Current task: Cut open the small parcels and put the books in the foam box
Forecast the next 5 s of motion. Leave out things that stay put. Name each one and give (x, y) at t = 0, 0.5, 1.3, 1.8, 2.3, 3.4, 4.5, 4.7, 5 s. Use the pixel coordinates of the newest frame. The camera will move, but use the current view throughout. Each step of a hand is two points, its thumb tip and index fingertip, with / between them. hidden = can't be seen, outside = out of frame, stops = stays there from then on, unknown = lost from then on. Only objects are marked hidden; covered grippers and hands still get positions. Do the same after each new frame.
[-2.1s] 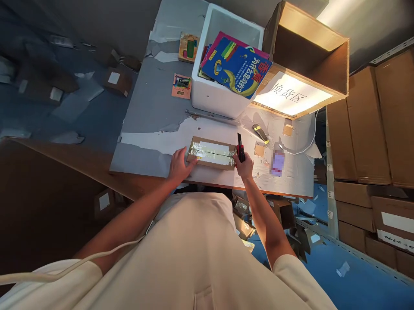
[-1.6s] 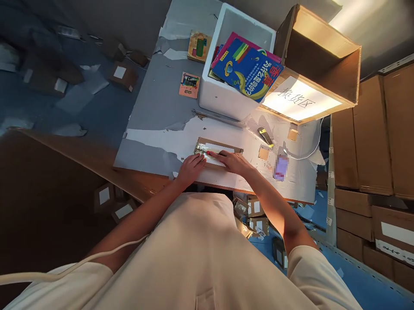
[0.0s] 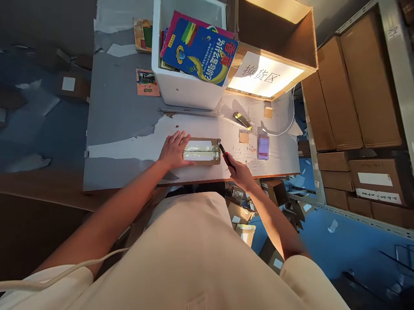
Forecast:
small taped cardboard parcel: (201, 151) (201, 151) (196, 150) (194, 149) (191, 142) (196, 141) (190, 141) stops
red and black utility knife: (226, 158) (227, 166) (213, 155) (213, 180) (225, 134) (224, 152) (227, 149) (227, 148) (227, 154)
left hand: (195, 162)/(190, 135) (197, 163)/(190, 134) (184, 164)/(181, 154) (192, 133)/(193, 123) (175, 154)/(162, 140) (193, 156)/(180, 128) (191, 158)/(188, 147) (192, 167)/(189, 153) (194, 169)/(189, 152)
right hand: (230, 166)/(227, 152) (231, 172)/(226, 157) (213, 156)/(213, 152) (214, 179)/(212, 178) (225, 136)/(222, 135) (224, 158)/(220, 144) (226, 158)/(230, 150) (226, 153)/(231, 145) (204, 142)/(197, 127)

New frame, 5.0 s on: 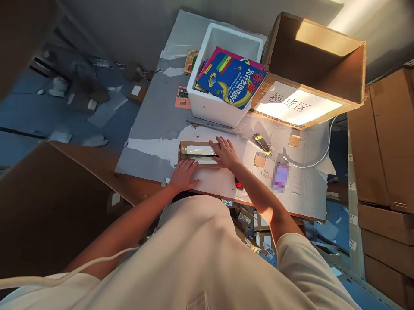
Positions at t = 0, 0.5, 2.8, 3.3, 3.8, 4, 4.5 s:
small taped cardboard parcel: (202, 154) (202, 149) (206, 157) (207, 150) (197, 145) (192, 143) (175, 135)
white foam wrapping sleeve: hidden (205, 151) (200, 156) (208, 146) (200, 146) (189, 152) hidden
small teal book: hidden hidden hidden (209, 136) (208, 146) (207, 150) (206, 163)
left hand: (200, 180)/(199, 163) (197, 180)/(196, 160) (194, 168)/(189, 141) (196, 162)/(189, 139) (174, 150)/(185, 137) (165, 152)/(181, 142) unknown
right hand: (215, 157)/(212, 143) (221, 135)/(224, 129) (199, 153)/(194, 150) (216, 147)/(218, 140) (191, 186)/(202, 162) (200, 171)/(201, 159) (214, 161)/(225, 154)

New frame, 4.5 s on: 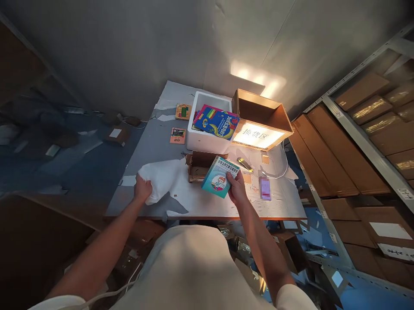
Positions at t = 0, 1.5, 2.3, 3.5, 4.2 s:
small teal book: (220, 177) (203, 164) (208, 171) (226, 106) hidden
right hand: (228, 172)/(231, 168) (221, 149)/(215, 149) (217, 160)/(214, 156) (230, 133)/(231, 129) (233, 183)/(233, 180)

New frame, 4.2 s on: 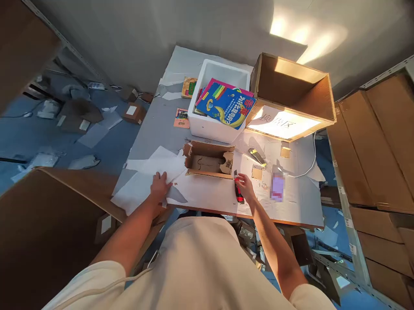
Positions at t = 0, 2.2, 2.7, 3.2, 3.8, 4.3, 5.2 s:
small taped cardboard parcel: (210, 161) (295, 254) outside outside hidden hidden hidden
white foam wrapping sleeve: (149, 177) hidden hidden (301, 295) (294, 282) hidden hidden
right hand: (236, 182)/(238, 176) (310, 280)/(320, 280) outside outside (266, 237)/(262, 229) (148, 210)/(143, 206) (126, 232)/(129, 230)

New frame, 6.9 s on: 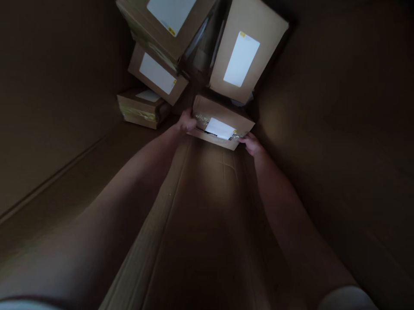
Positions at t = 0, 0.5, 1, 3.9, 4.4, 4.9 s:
long taped parcel with white label over its seam: (220, 124) (194, 158) hidden hidden hidden hidden
taped cardboard parcel with white side label: (168, 22) (168, 22) (168, 22) (168, 22) (164, 36) (148, 65)
right hand: (238, 139)/(240, 132) (246, 164)/(252, 149) unknown

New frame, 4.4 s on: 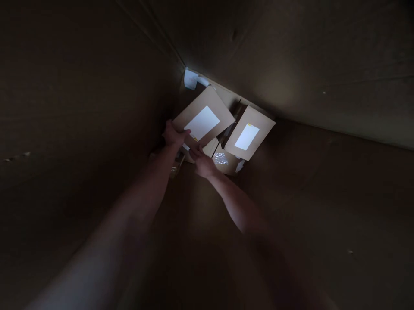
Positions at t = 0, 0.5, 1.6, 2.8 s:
taped cardboard parcel with white side label: (202, 123) (199, 150) hidden outside
left hand: (189, 133)/(173, 123) (180, 163)/(173, 163) unknown
right hand: (193, 163)/(191, 141) (221, 155)/(229, 145) unknown

